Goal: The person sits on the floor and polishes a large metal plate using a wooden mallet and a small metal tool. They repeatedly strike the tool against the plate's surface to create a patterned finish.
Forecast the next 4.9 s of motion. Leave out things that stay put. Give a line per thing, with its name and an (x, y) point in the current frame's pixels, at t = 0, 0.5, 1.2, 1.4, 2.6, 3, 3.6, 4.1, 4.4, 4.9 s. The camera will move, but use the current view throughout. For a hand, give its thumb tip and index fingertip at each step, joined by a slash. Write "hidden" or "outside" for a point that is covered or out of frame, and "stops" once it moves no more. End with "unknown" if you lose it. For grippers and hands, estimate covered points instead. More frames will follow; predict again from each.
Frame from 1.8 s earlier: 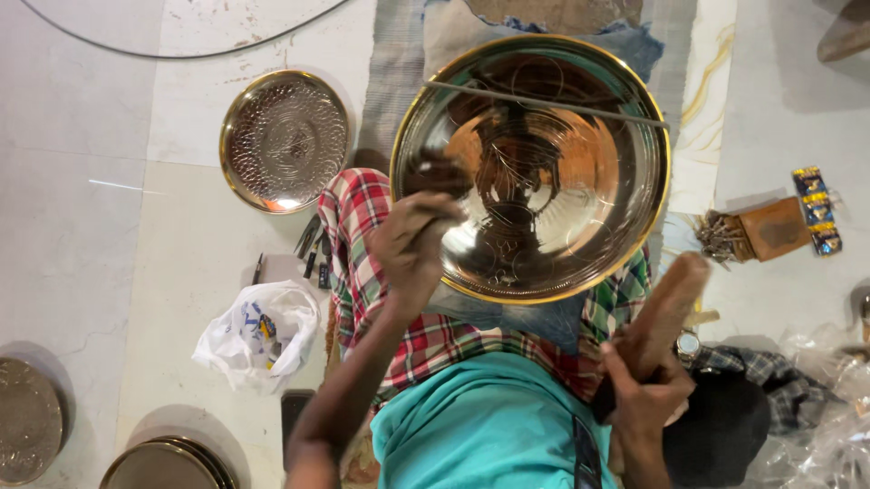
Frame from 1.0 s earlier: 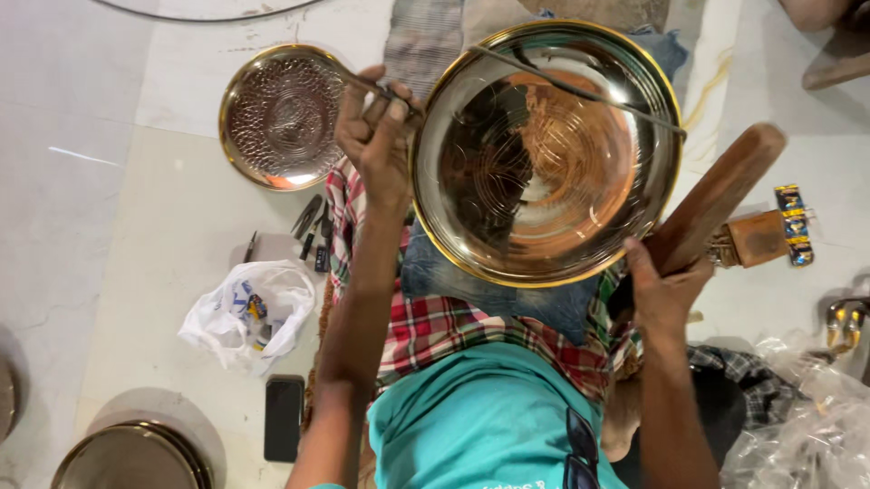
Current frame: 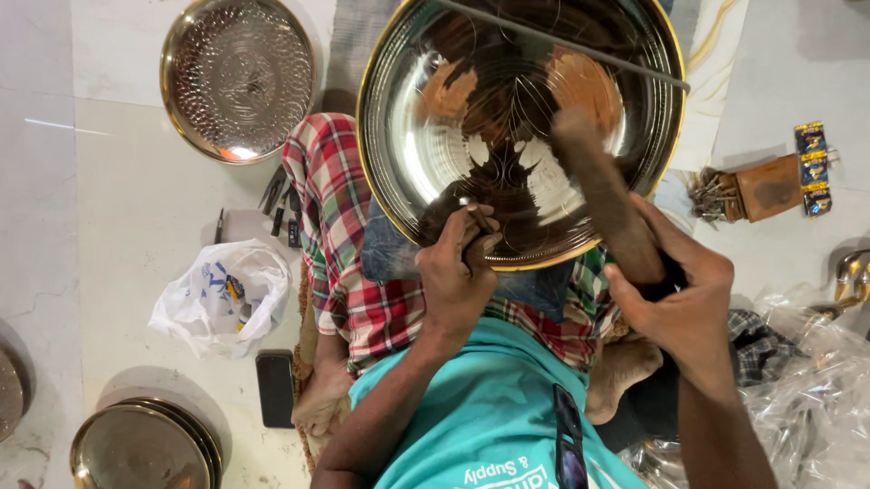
wooden stick mallet: (618, 217) (575, 194) (629, 210) (639, 212) (650, 243) (627, 222) (610, 263) (605, 285) (612, 201) (602, 183)
small metal punch tool: (474, 220) (478, 234) (486, 244) (493, 233) (518, 226) (509, 223) (515, 227) (509, 229) (499, 220) (464, 230)
left hand: (479, 245)/(485, 207) (494, 254)/(477, 220) (486, 254)/(495, 229) (489, 254)/(505, 222) (489, 252)/(518, 221) (479, 256)/(503, 224) (480, 247)/(518, 225) (487, 250)/(521, 227) (474, 250)/(497, 219) (469, 253)/(462, 213)
right hand: (612, 264)/(631, 214) (602, 234)/(533, 167) (634, 242)/(566, 167) (640, 242)/(590, 172) (631, 293)/(643, 240) (633, 280)/(639, 217) (604, 310)/(629, 250) (617, 313)/(630, 267) (631, 273)/(615, 218) (614, 223)/(549, 147)

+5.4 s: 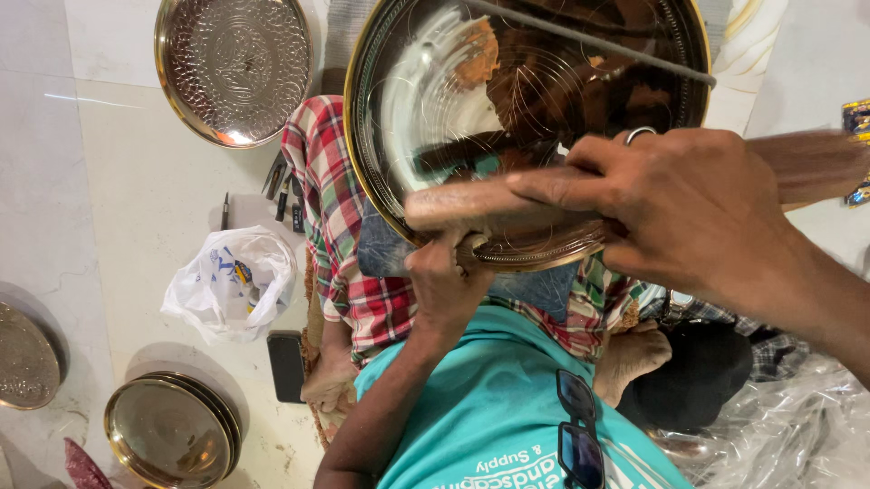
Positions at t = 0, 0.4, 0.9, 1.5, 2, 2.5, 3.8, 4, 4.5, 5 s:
wooden stick mallet: (639, 187) (647, 193) (608, 199) (591, 174) (646, 242) (617, 276) (630, 194) (610, 204) (611, 184) (668, 196)
small metal punch tool: (466, 247) (470, 243) (477, 226) (483, 221) (493, 232) (535, 221) (488, 214) (454, 206) (490, 189) (491, 219)
left hand: (473, 242)/(469, 217) (481, 247)/(481, 224) (473, 231)/(478, 216) (476, 237)/(486, 215) (481, 242)/(505, 213) (496, 232)/(533, 215) (486, 243)/(486, 208) (469, 214)/(470, 197) (488, 203)/(498, 173) (494, 220)/(502, 183)
right hand: (604, 225)/(517, 162) (620, 230)/(536, 155) (606, 234)/(537, 158) (634, 229)/(554, 163) (651, 272)/(635, 192) (605, 320)/(638, 259) (659, 244)/(595, 172) (652, 250)/(608, 173) (623, 243)/(626, 155) (656, 233)/(589, 159)

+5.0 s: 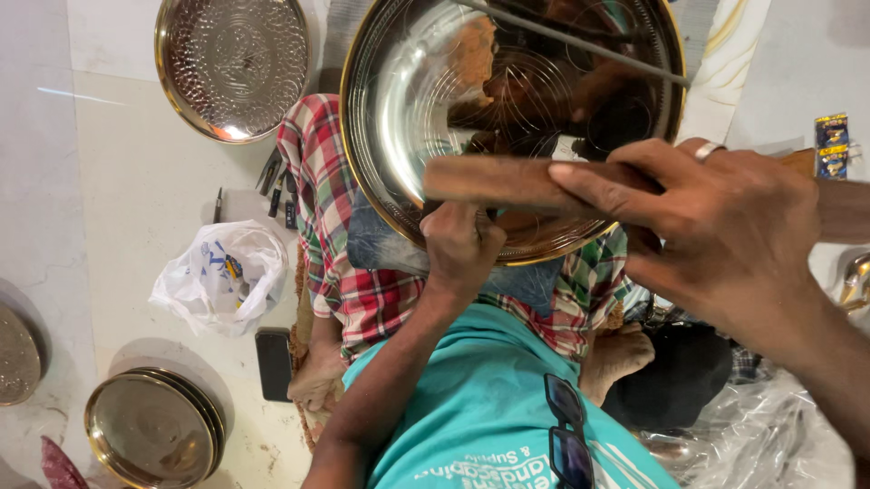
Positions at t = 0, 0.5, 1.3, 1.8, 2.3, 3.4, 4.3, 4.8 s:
wooden stick mallet: (646, 194) (659, 225) (612, 274) (586, 200) (652, 187) (602, 188) (623, 189) (599, 178)
small metal punch tool: (480, 217) (485, 201) (507, 165) (483, 181) (471, 210) (469, 180) (478, 185) (453, 208)
left hand: (484, 219)/(492, 182) (489, 217)/(499, 163) (484, 181)/(517, 160) (471, 206)/(485, 161) (468, 213)/(472, 177) (459, 197)/(464, 158) (468, 213)/(479, 169) (461, 216)/(452, 180)
right hand: (636, 231)/(573, 157) (653, 258)/(627, 173) (598, 316)/(636, 261) (611, 255)/(608, 177) (640, 217)/(580, 141) (626, 233)/(583, 152) (648, 249)/(620, 172) (605, 236)/(526, 151)

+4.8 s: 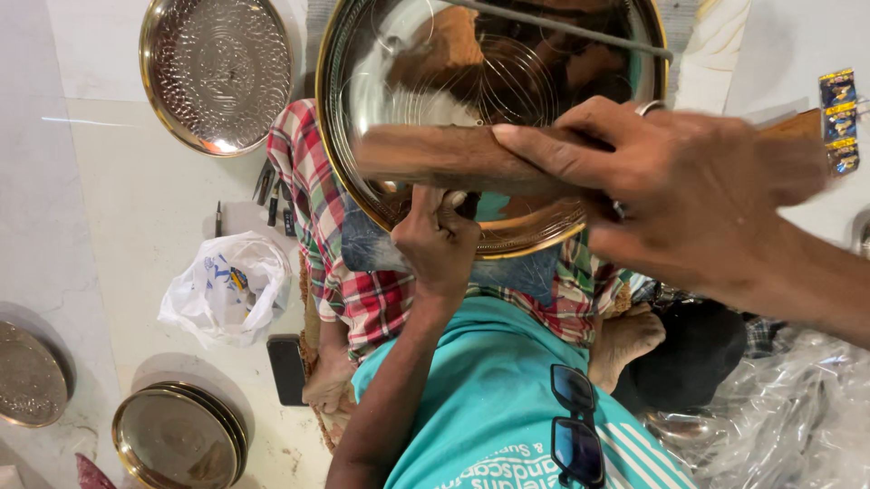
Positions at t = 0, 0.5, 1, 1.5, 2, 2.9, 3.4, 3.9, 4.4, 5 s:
wooden stick mallet: (585, 163) (570, 172) (607, 207) (624, 270) (601, 228) (596, 185) (619, 199) (608, 276) (621, 314) (713, 172)
small metal punch tool: (444, 204) (456, 180) (500, 175) (518, 195) (478, 192) (452, 197) (457, 216) (520, 202) (498, 157) (333, 97)
left hand: (453, 211)/(441, 175) (454, 203)/(457, 163) (465, 203)/(494, 169) (476, 195)/(514, 185) (462, 207)/(485, 162) (455, 212)/(452, 171) (463, 211)/(476, 180) (483, 204)/(521, 190) (474, 154)/(505, 160) (333, 80)/(334, 73)
right hand: (597, 221)/(507, 141) (601, 221)/(576, 134) (613, 268)/(611, 196) (597, 299)/(621, 256) (612, 271)/(617, 202) (609, 225)/(549, 149) (620, 226)/(577, 155) (607, 311)/(632, 253) (583, 323)/(614, 305) (626, 184)/(702, 178)

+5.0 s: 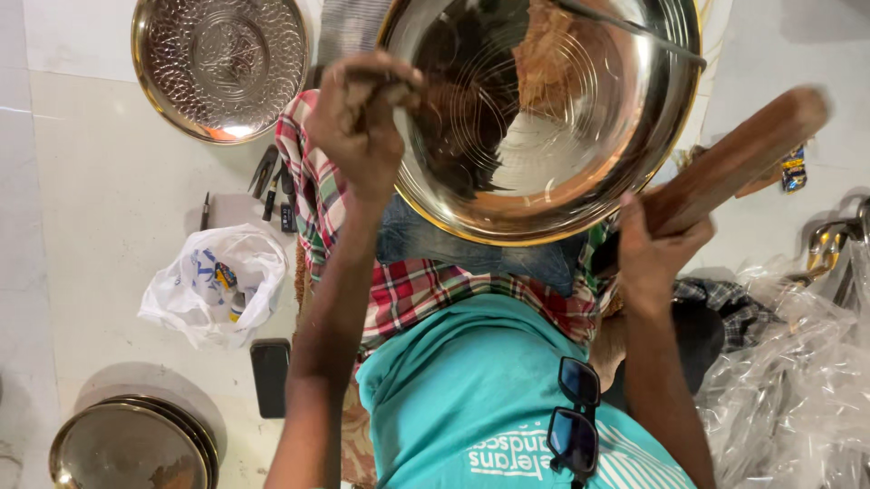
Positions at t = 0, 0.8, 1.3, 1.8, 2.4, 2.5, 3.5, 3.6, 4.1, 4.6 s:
wooden stick mallet: (707, 181) (596, 184) (633, 193) (589, 290) (584, 296) (605, 273) (614, 287) (601, 292) (619, 304) (607, 251)
small metal punch tool: (383, 82) (470, 199) (465, 233) (533, 227) (542, 235) (540, 218) (544, 202) (546, 212) (553, 225) (521, 202)
left hand: (386, 64)/(389, 57) (469, 221)/(472, 182) (465, 236)/(472, 212) (486, 217)/(530, 213) (494, 221)/(540, 224) (491, 219)/(533, 208) (498, 199)/(550, 192) (492, 194)/(550, 201) (507, 201)/(556, 209) (479, 208)/(517, 190)
right hand: (631, 190)/(695, 187) (612, 228)/(574, 143) (624, 241)/(563, 173) (585, 317)/(608, 272) (587, 318)/(608, 296) (596, 302)/(613, 266) (584, 315)/(618, 302) (579, 326)/(616, 291) (585, 310)/(611, 288) (612, 282)/(642, 231)

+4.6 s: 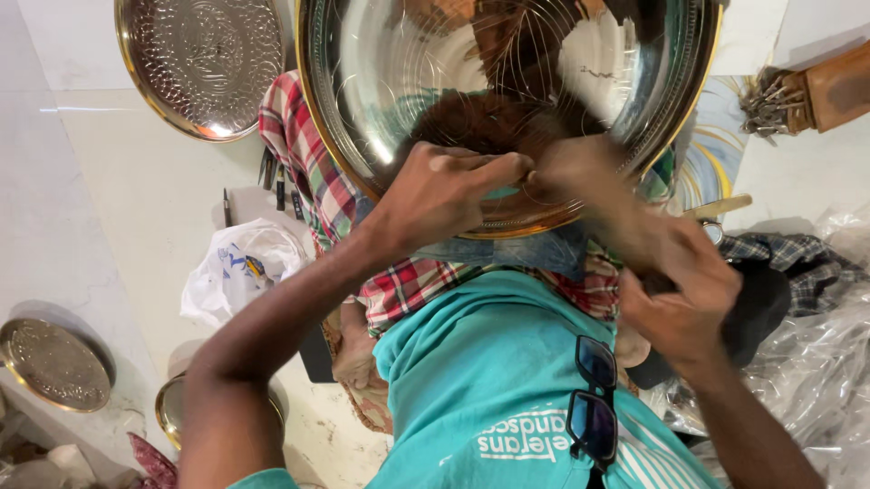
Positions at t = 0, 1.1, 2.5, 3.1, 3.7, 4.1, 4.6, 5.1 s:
wooden stick mallet: (628, 224) (587, 182) (607, 165) (611, 263) (611, 253) (636, 253) (624, 208) (635, 152)
small metal punch tool: (526, 173) (440, 191) (478, 183) (534, 191) (528, 175) (534, 186) (498, 180) (438, 216)
left hand: (480, 183)/(519, 160) (446, 197)/(441, 177) (468, 207)/(482, 180) (495, 206)/(539, 188) (490, 192)/(525, 174) (475, 189)/(527, 176) (462, 204)/(499, 173) (456, 218)/(445, 181)
right hand: (635, 259)/(671, 200) (609, 233)/(586, 141) (650, 208)/(606, 141) (616, 299)/(639, 260) (602, 299)/(633, 245) (610, 283)/(636, 244) (620, 268)/(626, 192) (614, 211)/(523, 127)

